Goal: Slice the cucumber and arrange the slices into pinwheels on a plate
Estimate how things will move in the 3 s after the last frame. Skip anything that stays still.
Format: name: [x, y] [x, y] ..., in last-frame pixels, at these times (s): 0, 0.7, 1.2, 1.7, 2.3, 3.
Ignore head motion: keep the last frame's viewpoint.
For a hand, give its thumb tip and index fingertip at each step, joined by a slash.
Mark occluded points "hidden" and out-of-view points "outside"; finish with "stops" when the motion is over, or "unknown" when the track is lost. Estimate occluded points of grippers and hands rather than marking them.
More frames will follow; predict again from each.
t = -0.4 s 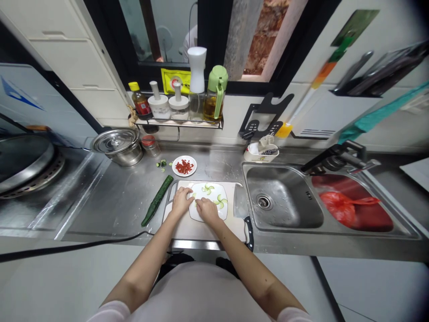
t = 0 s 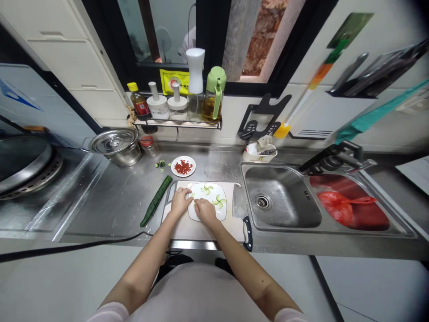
thin cucumber slice: hidden [181, 192] [181, 192] [181, 192] [182, 192] [198, 191]
left hand: [191, 197]/[191, 193] [185, 195]/[185, 191] [177, 197]/[177, 192] [179, 194]/[177, 190] [180, 194]/[181, 192] [197, 193]/[193, 186]
right hand: [197, 204]/[196, 204] [199, 203]/[197, 199] [219, 206]/[215, 203] [224, 211]/[220, 209] [220, 215]/[216, 214] [206, 192]/[203, 189]

